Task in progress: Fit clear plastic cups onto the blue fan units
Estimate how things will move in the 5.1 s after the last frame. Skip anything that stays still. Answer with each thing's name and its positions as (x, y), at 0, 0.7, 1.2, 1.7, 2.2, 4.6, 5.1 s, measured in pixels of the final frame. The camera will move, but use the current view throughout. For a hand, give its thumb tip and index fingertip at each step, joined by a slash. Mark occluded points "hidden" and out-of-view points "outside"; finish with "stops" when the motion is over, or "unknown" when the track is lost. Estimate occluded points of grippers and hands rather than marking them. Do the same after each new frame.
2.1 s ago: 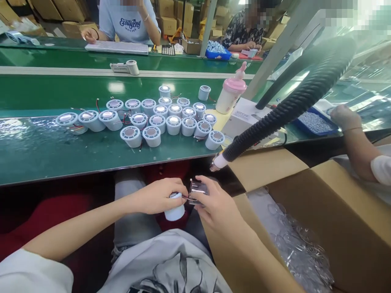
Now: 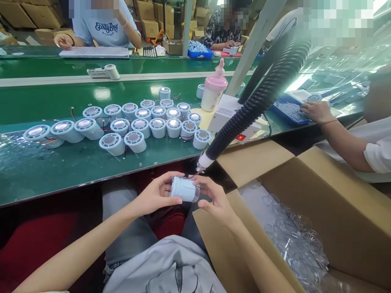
light blue fan unit: (183, 189) (169, 206) (165, 219) (162, 218) (162, 215) hidden (131, 90)
clear plastic cup: (189, 190) (177, 208) (173, 220) (169, 218) (170, 215) hidden (132, 94)
left hand: (183, 202)/(184, 176) (173, 216)/(178, 184) (169, 241)/(179, 194) (166, 243)/(176, 196) (165, 243)/(175, 196) unknown
right hand: (191, 202)/(193, 185) (188, 224)/(187, 195) (188, 236)/(188, 203) (187, 229)/(187, 201) (189, 204)/(185, 207) (299, 238)/(301, 240) unknown

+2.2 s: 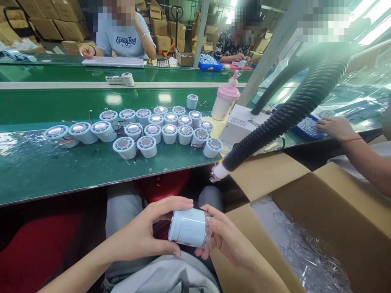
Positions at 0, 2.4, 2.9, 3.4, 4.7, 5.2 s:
light blue fan unit: (188, 227) hidden (195, 101) stops
clear plastic cup: (195, 229) hidden (195, 103) stops
light blue fan unit: (147, 146) (147, 146) (148, 149) (165, 183) (187, 222) (188, 220)
right hand: (206, 216)/(198, 219) (322, 266)/(325, 268) unknown

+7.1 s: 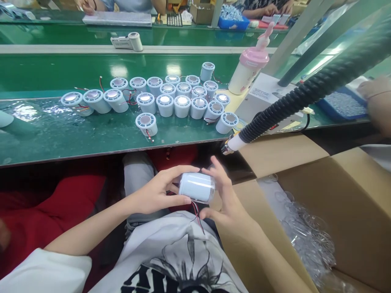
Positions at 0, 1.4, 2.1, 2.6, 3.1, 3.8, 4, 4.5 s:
light blue fan unit: (195, 187) (172, 61) stops
clear plastic cup: (201, 188) (173, 65) stops
light blue fan unit: (147, 124) (147, 124) (156, 143) (187, 179) (195, 187) (197, 187) (197, 191) (198, 194)
clear plastic cup: hidden hidden hidden (207, 182) (201, 188) (202, 188) (203, 192) (204, 194)

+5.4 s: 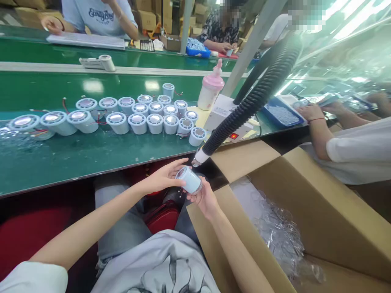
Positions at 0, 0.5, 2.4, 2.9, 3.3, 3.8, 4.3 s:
light blue fan unit: (189, 179) (184, 179) hidden (150, 87) stops
clear plastic cup: (193, 184) (191, 181) hidden (153, 90) stops
light blue fan unit: (137, 123) (137, 123) (137, 123) (137, 123) (140, 133) (163, 207) (174, 198)
clear plastic cup: hidden hidden hidden hidden hidden (183, 191) (181, 198)

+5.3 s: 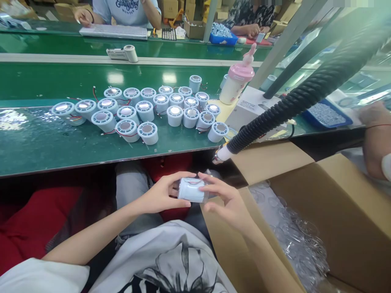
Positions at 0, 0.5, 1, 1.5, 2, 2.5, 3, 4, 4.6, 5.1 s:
light blue fan unit: (191, 190) (193, 198) (193, 200) (209, 173) (205, 171) (201, 198) (199, 196) hidden (174, 71) (174, 71)
clear plastic cup: (197, 191) (199, 200) (199, 201) (215, 177) (213, 175) (208, 201) (204, 197) hidden (175, 75) (175, 75)
light blue fan unit: (148, 133) (148, 133) (148, 133) (148, 133) (148, 133) (148, 133) (148, 133) (148, 133) (148, 133) (161, 137)
left hand: (192, 206)/(196, 177) (187, 220)/(199, 181) (186, 221)/(199, 183) (207, 176)/(209, 154) (201, 176)/(205, 155) (189, 214)/(205, 187) (194, 212)/(200, 178) unknown
right hand: (203, 200)/(199, 190) (202, 216)/(202, 189) (206, 204)/(203, 188) (220, 178)/(215, 173) (218, 174)/(213, 169) (217, 184)/(206, 197) (204, 217)/(212, 190) (270, 185)/(267, 189) (335, 112)/(317, 111) (275, 192)/(258, 183)

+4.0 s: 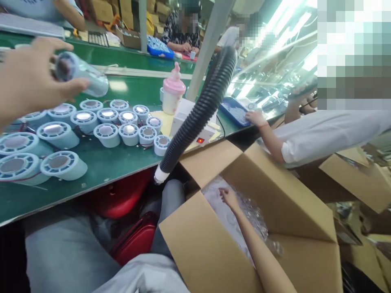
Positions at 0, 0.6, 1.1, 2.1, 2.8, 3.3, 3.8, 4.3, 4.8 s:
light blue fan unit: (63, 165) (63, 165) (78, 178) (111, 258) (132, 234) (131, 248) (130, 254) (130, 257) (137, 240)
clear plastic cup: hidden hidden (211, 202) (146, 221) (137, 234) (137, 249) (137, 254) (136, 257) (142, 244)
right hand: (219, 185)/(219, 189) (241, 122)/(232, 122) (216, 200)/(204, 194) (146, 232)/(135, 223) (143, 249)/(139, 234) (145, 271)/(143, 235) (142, 272)/(144, 232) (142, 248)/(145, 234) (152, 215)/(140, 236)

